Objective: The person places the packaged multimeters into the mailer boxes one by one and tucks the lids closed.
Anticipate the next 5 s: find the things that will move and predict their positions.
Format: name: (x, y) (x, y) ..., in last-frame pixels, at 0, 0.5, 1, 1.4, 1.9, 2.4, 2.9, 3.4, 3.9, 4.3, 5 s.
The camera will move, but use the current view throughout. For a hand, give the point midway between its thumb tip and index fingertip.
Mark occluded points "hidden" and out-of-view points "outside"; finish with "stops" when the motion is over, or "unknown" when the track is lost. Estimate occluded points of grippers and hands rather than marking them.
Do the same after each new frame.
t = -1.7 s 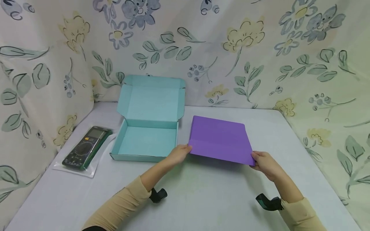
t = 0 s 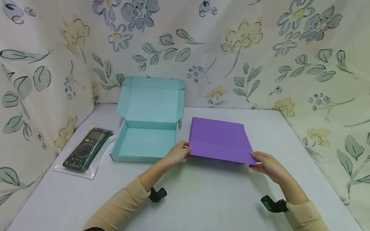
right hand: (251, 157) (249, 156) (250, 159) (251, 161) (249, 157) (249, 157) (247, 156) (246, 155) (245, 155) (245, 153) (248, 147)

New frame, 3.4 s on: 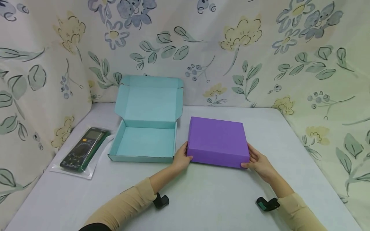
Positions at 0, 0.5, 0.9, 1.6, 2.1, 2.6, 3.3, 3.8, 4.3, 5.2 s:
left hand: (189, 150) (189, 150) (191, 151) (191, 151) (185, 152) (170, 148) (117, 134) (96, 138) (91, 142) (88, 144)
right hand: (245, 154) (244, 154) (245, 152) (247, 146) (238, 139) (213, 143) (186, 146) (172, 147) (164, 149) (164, 150)

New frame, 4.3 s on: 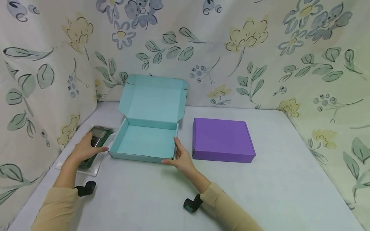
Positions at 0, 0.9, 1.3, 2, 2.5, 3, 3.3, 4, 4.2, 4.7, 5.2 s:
multimeter in plastic bag: (88, 148) (89, 148) (90, 148) (90, 148) (91, 148) (91, 147) (90, 146) (95, 134) (102, 131) (114, 127) (133, 124)
left hand: (96, 140) (92, 142) (89, 143) (88, 145) (88, 147) (89, 148) (86, 145) (91, 135) (97, 133) (110, 130) (128, 127)
right hand: (168, 149) (168, 150) (174, 146) stops

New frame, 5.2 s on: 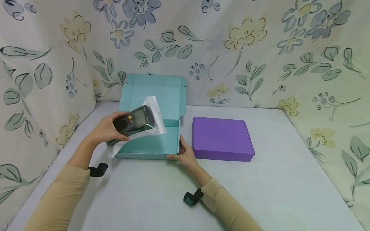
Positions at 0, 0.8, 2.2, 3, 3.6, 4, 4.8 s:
multimeter in plastic bag: (132, 124) (146, 128) (149, 136) stops
left hand: (127, 126) (145, 129) (147, 136) (148, 139) (146, 134) (120, 109) (114, 105)
right hand: (174, 145) (174, 145) (174, 145) (174, 145) (175, 146) (183, 131) unknown

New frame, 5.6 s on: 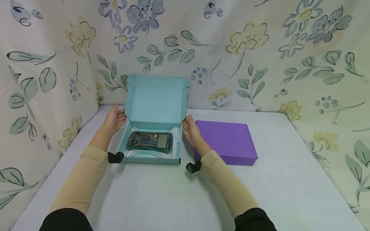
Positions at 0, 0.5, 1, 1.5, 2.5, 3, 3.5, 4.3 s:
light blue mailer box: (154, 125) (153, 123) (151, 127) (149, 129) (149, 132) (149, 132) (148, 138) (149, 142)
left hand: (119, 107) (118, 108) (118, 115) (119, 118) (117, 118) (114, 117) (108, 123) (114, 145)
right hand: (187, 115) (187, 118) (188, 122) (186, 123) (184, 121) (183, 116) (182, 126) (179, 148)

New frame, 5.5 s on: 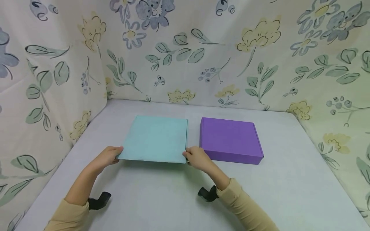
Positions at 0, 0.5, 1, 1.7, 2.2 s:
left hand: (119, 150) (123, 152) (125, 150) (126, 147) (127, 147)
right hand: (185, 157) (184, 149) (184, 151) (183, 148) (183, 148)

